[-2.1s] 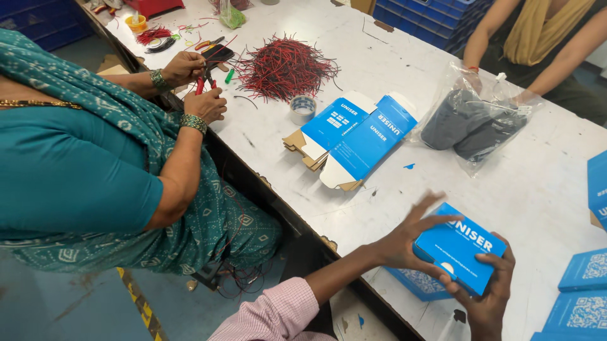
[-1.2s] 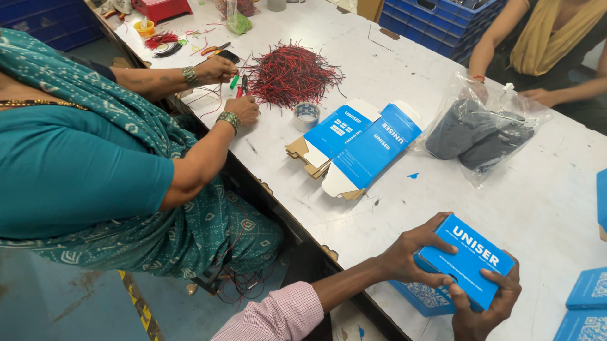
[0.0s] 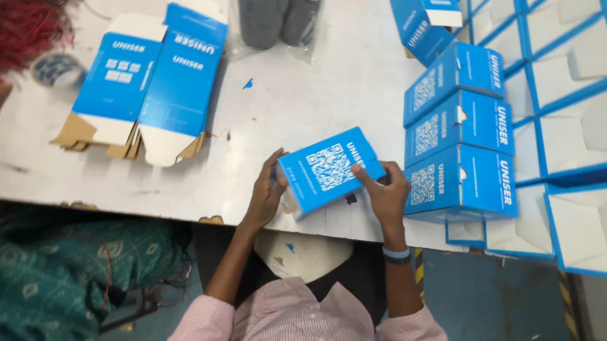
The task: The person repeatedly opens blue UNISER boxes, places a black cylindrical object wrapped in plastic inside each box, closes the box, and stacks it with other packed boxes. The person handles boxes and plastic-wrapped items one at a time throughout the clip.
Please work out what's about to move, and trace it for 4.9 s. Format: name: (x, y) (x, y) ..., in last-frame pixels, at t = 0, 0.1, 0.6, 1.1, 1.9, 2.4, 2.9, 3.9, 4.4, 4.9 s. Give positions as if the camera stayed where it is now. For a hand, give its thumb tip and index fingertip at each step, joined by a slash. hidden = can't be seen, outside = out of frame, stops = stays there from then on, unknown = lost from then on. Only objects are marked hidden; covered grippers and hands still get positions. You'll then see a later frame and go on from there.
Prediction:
blue UNISER box: (330, 172) (322, 173) (314, 165) (395, 126) (420, 126) (321, 132) (317, 149) (450, 176) stops
blue UNISER box: (460, 183) (460, 183) (460, 183) (460, 183) (460, 183) (531, 185) (467, 175) (389, 206) (422, 217) (430, 218)
left hand: (287, 180)/(279, 153) (273, 175)/(269, 149) (334, 219)/(338, 152) (423, 177)/(456, 97) (440, 169)/(496, 93) (343, 157)/(361, 79) (337, 184)/(360, 96) (408, 152)/(413, 101) outside outside
right hand: (356, 168)/(370, 170) (346, 172)/(363, 176) (346, 171)/(359, 157) (357, 199)/(357, 197) (351, 203)/(355, 200) (391, 196)/(460, 207) (427, 184)/(452, 190) (394, 219)/(447, 231) (390, 221)/(437, 226) (388, 221)/(431, 228)

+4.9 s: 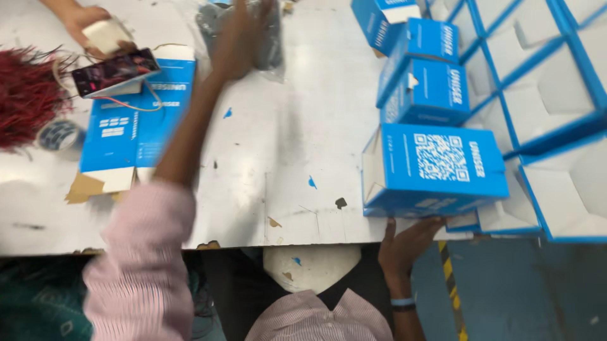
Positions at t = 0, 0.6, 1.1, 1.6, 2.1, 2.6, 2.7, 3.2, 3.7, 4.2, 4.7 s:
blue UNISER box: (436, 169) (455, 172) (402, 199) stops
blue UNISER box: (408, 210) (434, 215) (331, 239) stops
blue UNISER box: (169, 104) (169, 104) (168, 112) (101, 130) (222, 231) (267, 258) (265, 260) (283, 262) (275, 266) (296, 247) (284, 223)
left hand: (280, 22)/outside (380, 164)/(365, 137) (212, 153)/(148, 129) (66, 161)/(57, 162) (197, 212)/(120, 192) (263, 213)/(204, 145) (279, 220)/(212, 149) (245, 271)/(251, 177) (235, 221)/(237, 161) (281, 226)/(264, 184) (269, 213)/(243, 194)
right hand: (390, 220)/(435, 219) (382, 224)/(431, 215) (321, 216)/(329, 225) (329, 221)/(332, 214) (306, 229)/(310, 213) (313, 234)/(299, 214) (314, 237)/(297, 211) (332, 221)/(343, 148) (343, 197)/(322, 155) (349, 214)/(338, 188) (321, 205)/(330, 180)

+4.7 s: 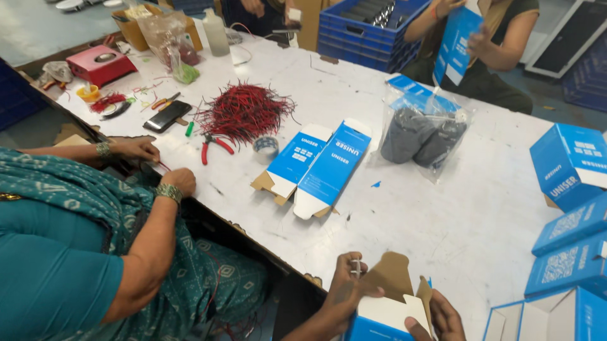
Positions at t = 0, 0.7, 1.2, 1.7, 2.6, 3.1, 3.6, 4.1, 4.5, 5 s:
blue UNISER box: (387, 308) (369, 337) outside outside outside outside outside outside (359, 222) (428, 256)
left hand: (379, 290)/(360, 257) (362, 304)/(359, 274) (367, 331)/(367, 302) (364, 339)/(360, 311) outside outside/(371, 338) outside/(377, 327) outside (273, 216)/(298, 216) (363, 273)/(349, 240)
right hand: (417, 316)/(437, 296) (398, 339)/(419, 305) outside/(381, 340) outside/(391, 331) outside outside/(378, 339) outside/(379, 331) outside/(396, 338) outside (402, 302)/(489, 282)

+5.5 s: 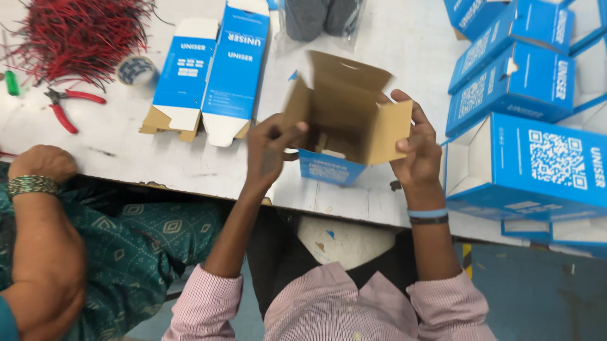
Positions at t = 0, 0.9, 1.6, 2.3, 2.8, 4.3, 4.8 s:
blue UNISER box: (341, 128) (324, 167) (370, 205) (360, 187) (294, 132) (298, 117) (293, 118)
black cylinder wrapped in plastic: (305, 17) (305, 17) (305, 17) (305, 17) (305, 17) (363, 82) (373, 143)
left hand: (301, 122)/(297, 113) (323, 203)/(305, 163) (356, 232)/(379, 192) (342, 221)/(364, 173) (305, 174)/(269, 137) (303, 166)/(259, 120) (300, 171)/(260, 132)
right hand: (402, 142)/(395, 96) (367, 175)/(374, 149) (357, 224)/(349, 210) (337, 208)/(328, 198) (338, 31)/(338, 34) (375, 72)/(388, 74) (344, 140)/(387, 86)

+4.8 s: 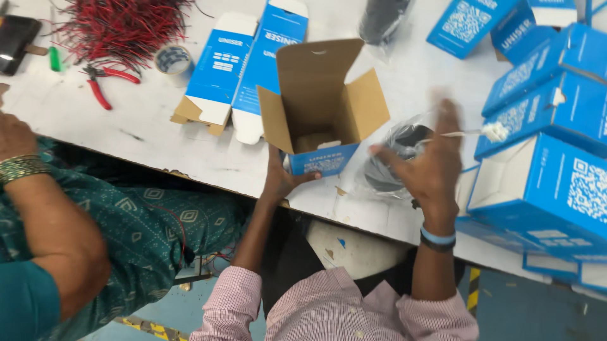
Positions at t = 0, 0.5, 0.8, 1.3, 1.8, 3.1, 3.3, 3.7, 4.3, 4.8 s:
blue UNISER box: (321, 123) (325, 125) (320, 143) (347, 155) (360, 153) (342, 153) (347, 154) (349, 152) (346, 150) (358, 152)
black cylinder wrapped in plastic: (400, 159) (477, 212) (430, 149) (368, 158) (367, 144) (365, 152) (360, 150) (350, 147) hidden hidden
left hand: (320, 176)/(286, 133) (324, 181)/(292, 132) (334, 192)/(318, 148) (345, 202)/(322, 152) (343, 180)/(307, 117) (360, 144)/(351, 120) (357, 148)/(347, 143) (355, 150)/(340, 155) (345, 148)/(328, 106) (354, 180)/(346, 146)
right hand: (372, 153)/(424, 104) (478, 209)/(521, 179) (416, 160)/(467, 126) (355, 152)/(356, 126) (376, 115)/(376, 95) (375, 98)/(395, 82) (380, 125)/(379, 106) (370, 143)/(377, 141) (361, 183)/(350, 147) (401, 151)/(377, 149)

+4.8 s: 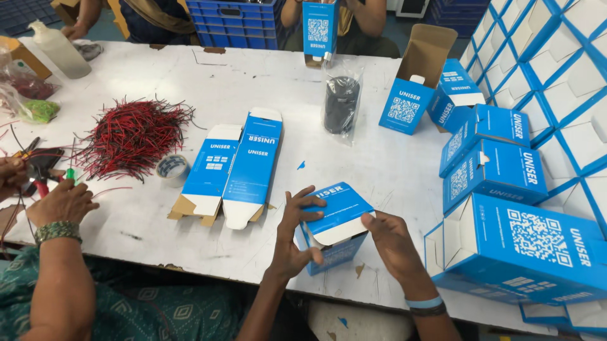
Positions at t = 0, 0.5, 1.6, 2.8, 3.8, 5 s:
blue UNISER box: (334, 225) (330, 224) (329, 221) (328, 220) (337, 211) (325, 215)
left hand: (333, 252)/(321, 221) (334, 256)/(336, 238) (331, 251)/(336, 234) (307, 218)/(306, 208) (349, 240)/(347, 227) (349, 249)/(286, 213)
right hand: (372, 219)/(353, 220) (355, 231)/(357, 214) (368, 233)/(363, 222) (353, 257)/(351, 248) (358, 227)/(357, 210) (372, 268)/(371, 261)

